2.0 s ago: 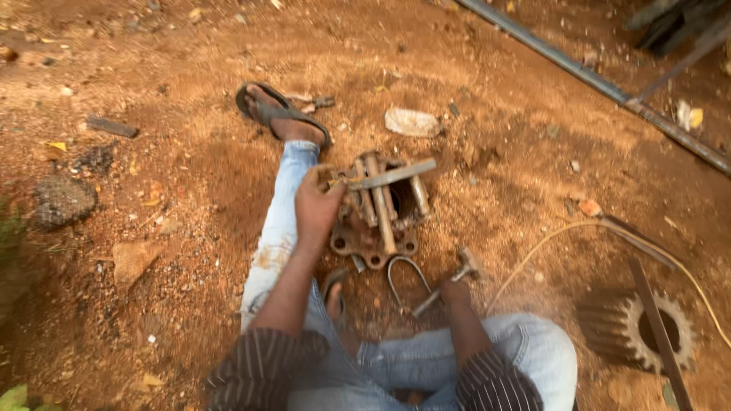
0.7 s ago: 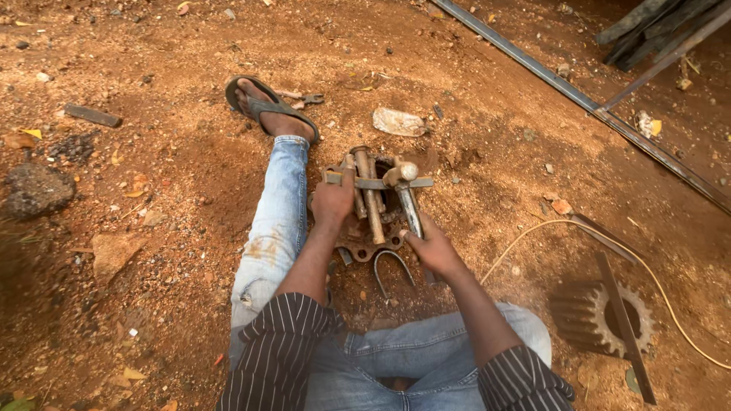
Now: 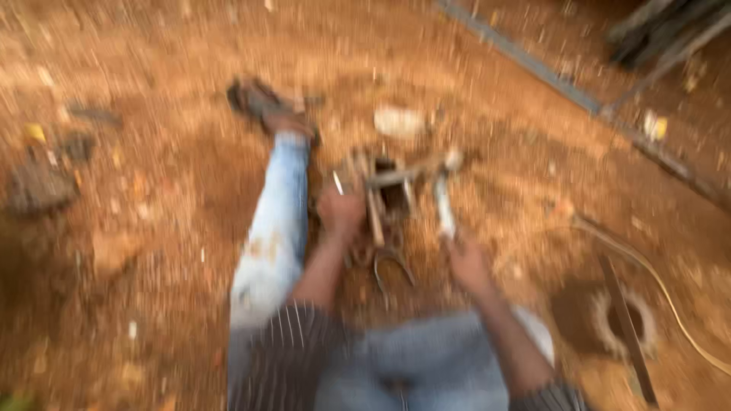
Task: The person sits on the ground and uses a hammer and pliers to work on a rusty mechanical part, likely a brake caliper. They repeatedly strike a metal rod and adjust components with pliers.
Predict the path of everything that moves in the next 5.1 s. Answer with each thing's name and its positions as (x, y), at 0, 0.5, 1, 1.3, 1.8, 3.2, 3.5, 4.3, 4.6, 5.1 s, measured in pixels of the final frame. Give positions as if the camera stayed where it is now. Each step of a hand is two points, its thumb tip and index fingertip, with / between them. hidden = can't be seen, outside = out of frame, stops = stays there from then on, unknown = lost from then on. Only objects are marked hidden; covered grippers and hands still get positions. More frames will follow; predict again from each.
curved flat metal strip: (391, 178) (383, 170) (391, 184) (391, 184) (386, 176) (389, 181) (390, 187) (477, 248) (484, 275) (473, 278)
metal-handled hammer: (444, 202) (429, 202) (596, 207) (514, 210) (420, 203) (457, 219) (455, 261) (442, 259) stops
left hand: (353, 171)/(344, 185) (365, 169)/(348, 178) (361, 172)/(348, 200) (359, 178)/(350, 201) (360, 169)/(350, 189) (366, 188)/(352, 191) (352, 185)/(358, 198) (351, 257)/(350, 257) (283, 208)/(286, 207) (269, 262)/(267, 257)
right hand: (445, 238)/(444, 235) (429, 230)/(429, 234) (468, 196)/(465, 197) (501, 241)/(490, 247) (417, 239)/(422, 238) (453, 266)/(449, 280) (451, 277)/(458, 282) (475, 240)/(470, 239) (477, 274)/(478, 264) (464, 284)/(465, 271)

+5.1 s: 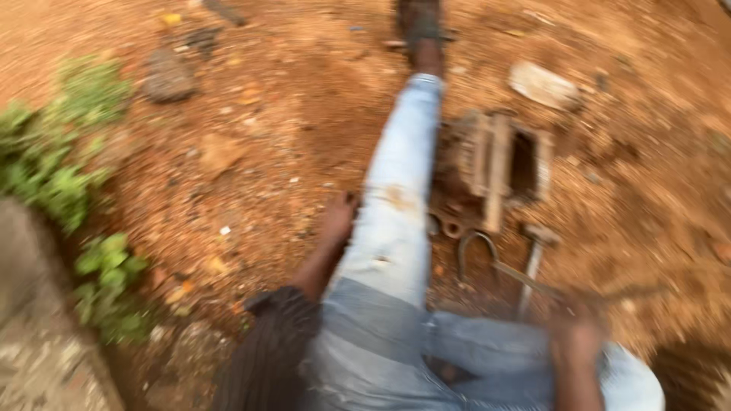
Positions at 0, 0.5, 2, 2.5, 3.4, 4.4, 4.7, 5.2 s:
curved flat metal strip: (577, 301) (631, 293) (511, 251) (509, 245) (506, 235) (549, 289) (566, 280) (542, 302)
pink-handled pliers: (456, 37) (456, 37) (456, 37) (487, 14) (297, 186) (460, 279) (462, 290) (474, 326)
left hand: (359, 206)/(357, 200) (338, 219)/(342, 196) (379, 75)/(382, 64) (427, 29)/(435, 1) (294, 180)/(305, 175) (420, 319)/(416, 309) (412, 331)/(414, 320) (401, 371)/(412, 361)
right hand: (562, 303)/(569, 290) (612, 292)/(616, 284) (535, 259)/(538, 257) (518, 290)/(515, 284) (499, 281)/(506, 275) (557, 343)/(562, 348) (598, 331)/(590, 348) (569, 319)/(591, 346)

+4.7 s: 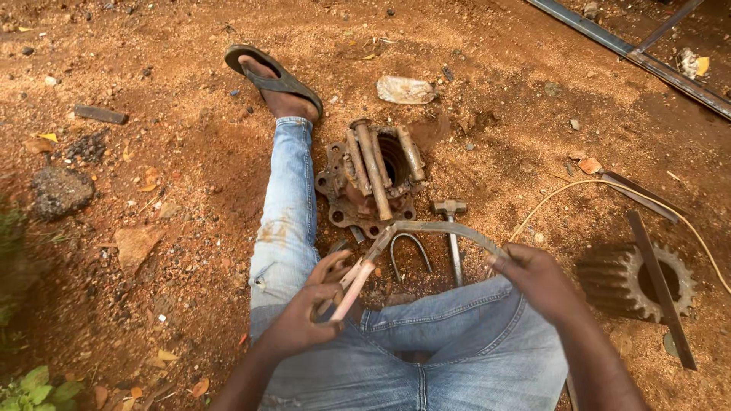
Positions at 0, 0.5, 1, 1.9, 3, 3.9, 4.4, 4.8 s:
curved flat metal strip: (455, 229) (447, 256) (427, 256) (407, 254) (411, 257) (410, 259) (405, 252) (405, 264)
pink-handled pliers: (360, 272) (373, 296) (355, 282) (326, 283) (326, 288) (324, 292) (312, 285) (309, 275)
left hand: (340, 326)/(337, 316) (336, 364)/(343, 350) (308, 320)/(330, 295) (285, 324)/(309, 302) (278, 321)/(313, 294) (276, 330)/(301, 301) (282, 329)/(306, 290) (292, 321)/(303, 284)
right hand: (493, 259)/(495, 275) (472, 260)/(496, 273) (459, 264)/(489, 276) (444, 263)/(467, 278) (450, 266)/(467, 283) (446, 269)/(464, 285) (441, 261)/(457, 281) (443, 278)/(453, 303)

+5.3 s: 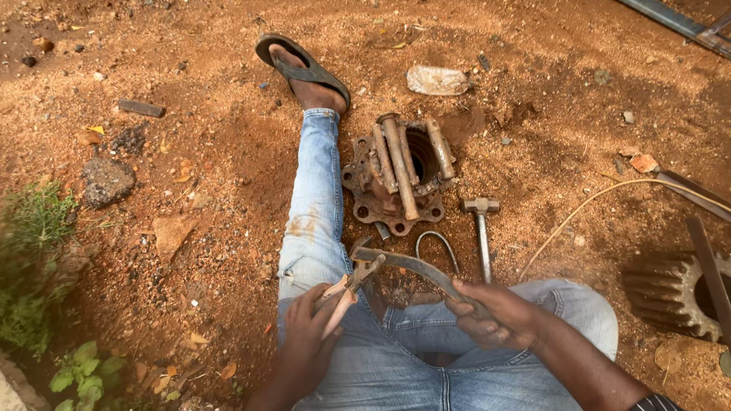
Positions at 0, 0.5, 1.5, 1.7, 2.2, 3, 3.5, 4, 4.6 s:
curved flat metal strip: (423, 269) (429, 185) (421, 145) (419, 144) (432, 151) (430, 154) (439, 151) (421, 157) (428, 138)
metal-handled hammer: (483, 234) (483, 234) (498, 192) (445, 165) (432, 168) (454, 160) (521, 156) (454, 176) (505, 145)
pink-handled pliers: (345, 290) (357, 254) (375, 196) (377, 193) (386, 190) (387, 194) (392, 191) (387, 200) (387, 188)
left hand: (338, 332)/(341, 293) (378, 294)/(355, 265) (366, 216)/(388, 195) (383, 209)/(397, 202) (407, 223)/(376, 194) (406, 222)/(392, 205) (407, 223)/(390, 203) (404, 221)/(376, 199) (406, 222)/(371, 205)
right hand: (461, 281)/(476, 310) (523, 133)/(478, 157) (490, 209)/(485, 207) (445, 182)/(449, 181) (431, 189)/(443, 178) (452, 181)/(449, 176) (528, 178)/(508, 188) (454, 202)/(456, 218) (498, 181)/(490, 188)

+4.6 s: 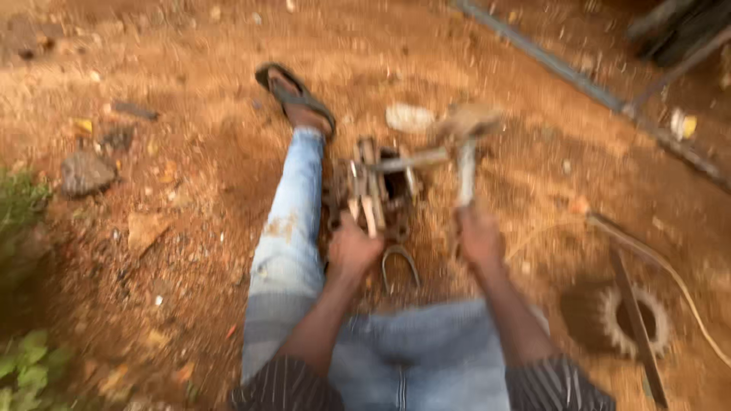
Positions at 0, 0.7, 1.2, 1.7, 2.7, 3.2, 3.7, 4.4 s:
curved flat metal strip: (402, 163) (389, 170) (387, 165) (387, 163) (393, 167) (395, 164) (403, 166) (412, 168)
metal-handled hammer: (466, 171) (413, 184) (414, 186) (414, 190) (495, 157) (482, 181) stops
pink-handled pliers: (363, 205) (350, 191) (356, 200) (358, 200) (360, 201) (356, 199) (361, 198) (365, 206)
left hand: (379, 237)/(347, 221) (364, 221)/(336, 208) (364, 210)/(368, 205) (353, 211)/(369, 197) (366, 206)/(377, 198) (352, 204)/(367, 196) stops
right hand: (460, 204)/(453, 210) (414, 209)/(414, 214) (414, 211)/(414, 218) (411, 210)/(421, 210) (477, 197)/(474, 204) (475, 216)/(464, 225) (462, 202)/(457, 216) (477, 214)/(472, 221)

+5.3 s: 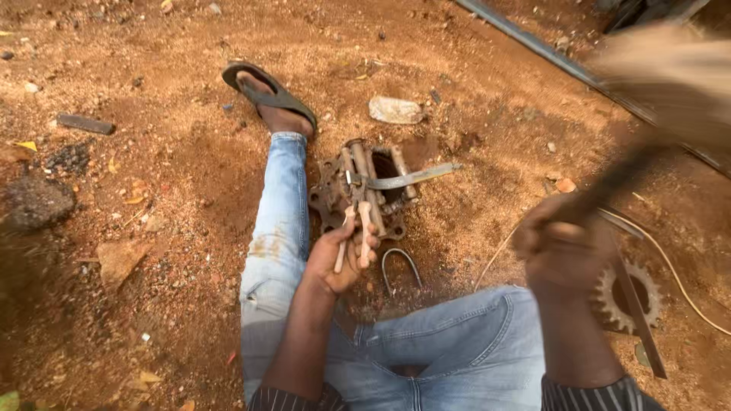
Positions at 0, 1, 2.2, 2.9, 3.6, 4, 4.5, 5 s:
curved flat metal strip: (403, 180) (398, 185) (401, 178) (399, 174) (389, 158) (401, 186) (401, 186) (395, 181)
metal-handled hammer: (623, 171) (452, 179) (567, 197) (424, 198) (457, 197) (561, 176) (545, 159) (461, 199)
pink-handled pliers: (358, 217) (363, 210) (371, 221) (362, 214) (348, 215) (344, 224) (350, 223) (351, 215)
left hand: (350, 222)/(368, 217) (360, 218)/(385, 203) (366, 235)/(389, 212) (361, 231)/(384, 216) (344, 226)/(362, 207) (330, 223)/(354, 217) (342, 227)/(363, 212) (341, 229)/(362, 218)
right hand: (586, 211)/(543, 219) (449, 224)/(442, 238) (509, 224)/(497, 238) (441, 212)/(439, 215) (458, 221)/(457, 241) (505, 215)/(504, 229) (513, 207)/(487, 226) (462, 237)/(457, 252)

